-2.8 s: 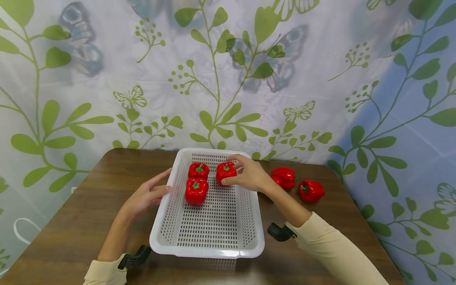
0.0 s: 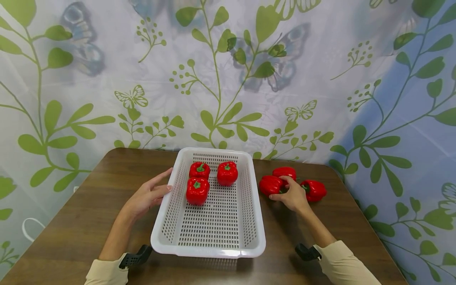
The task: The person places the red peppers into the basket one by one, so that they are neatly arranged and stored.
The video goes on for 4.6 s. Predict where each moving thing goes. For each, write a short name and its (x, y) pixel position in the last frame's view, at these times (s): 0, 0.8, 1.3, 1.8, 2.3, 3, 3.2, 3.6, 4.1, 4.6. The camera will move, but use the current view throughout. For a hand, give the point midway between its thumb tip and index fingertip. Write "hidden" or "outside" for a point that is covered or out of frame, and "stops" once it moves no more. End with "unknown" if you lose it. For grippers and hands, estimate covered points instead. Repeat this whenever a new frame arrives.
red bell pepper: (271, 185) (272, 183) (273, 181) (274, 178) (269, 171) (250, 167) (244, 172) (233, 184) (228, 189) (227, 192)
right hand: (279, 187) (279, 183) (277, 178) (276, 174) (270, 166) (249, 165) (241, 170) (232, 181) (226, 188) (225, 192)

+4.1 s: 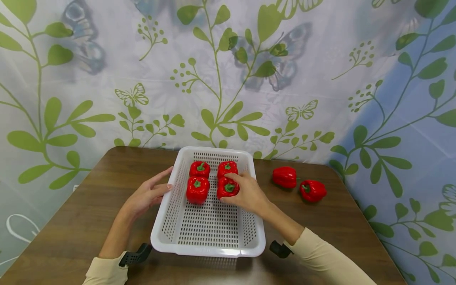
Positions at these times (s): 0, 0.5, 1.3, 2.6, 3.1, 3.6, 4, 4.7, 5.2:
right hand: (226, 188) (225, 191) (225, 193) (225, 190) (237, 177) (263, 166) (285, 166) (308, 173) (310, 181)

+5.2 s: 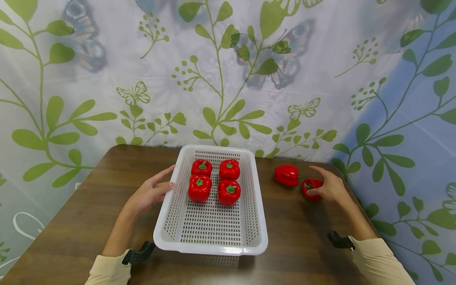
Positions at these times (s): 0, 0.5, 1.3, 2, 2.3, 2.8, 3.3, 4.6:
red bell pepper: (313, 188) (313, 188) (313, 187) (315, 188) (317, 185) (316, 182) (312, 174) (270, 166)
right hand: (312, 179) (313, 184) (314, 185) (318, 186) (319, 183) (317, 178) (315, 169) (273, 161)

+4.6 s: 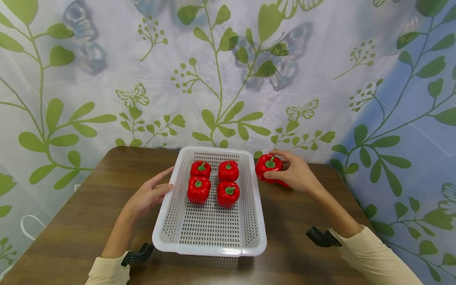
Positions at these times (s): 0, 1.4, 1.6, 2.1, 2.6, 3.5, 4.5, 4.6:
red bell pepper: (269, 168) (220, 190) (214, 194) (207, 204) (202, 211) (197, 215) stops
right hand: (271, 163) (218, 188) (214, 192) (207, 202) (201, 210) (197, 213) (201, 210) (203, 207)

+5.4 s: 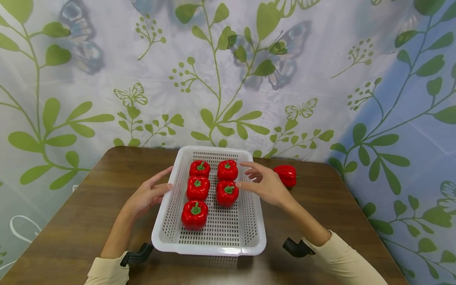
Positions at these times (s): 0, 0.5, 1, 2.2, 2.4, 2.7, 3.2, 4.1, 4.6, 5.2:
red bell pepper: (285, 176) (285, 176) (285, 176) (285, 176) (284, 176) (284, 175) (283, 174) (283, 172) (282, 172) (280, 164)
right hand: (243, 174) (269, 164) (289, 163) (297, 167) (296, 167) (294, 167) (293, 167) (291, 168) (287, 169) (286, 161)

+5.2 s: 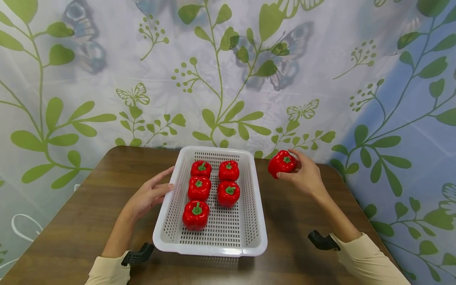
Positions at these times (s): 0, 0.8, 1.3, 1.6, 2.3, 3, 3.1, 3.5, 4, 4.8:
red bell pepper: (282, 165) (264, 166) (246, 179) (237, 191) (228, 212) (227, 215) stops
right hand: (287, 162) (270, 166) (251, 179) (242, 191) (232, 211) (231, 216) (231, 217) (232, 217) (232, 216) (248, 188)

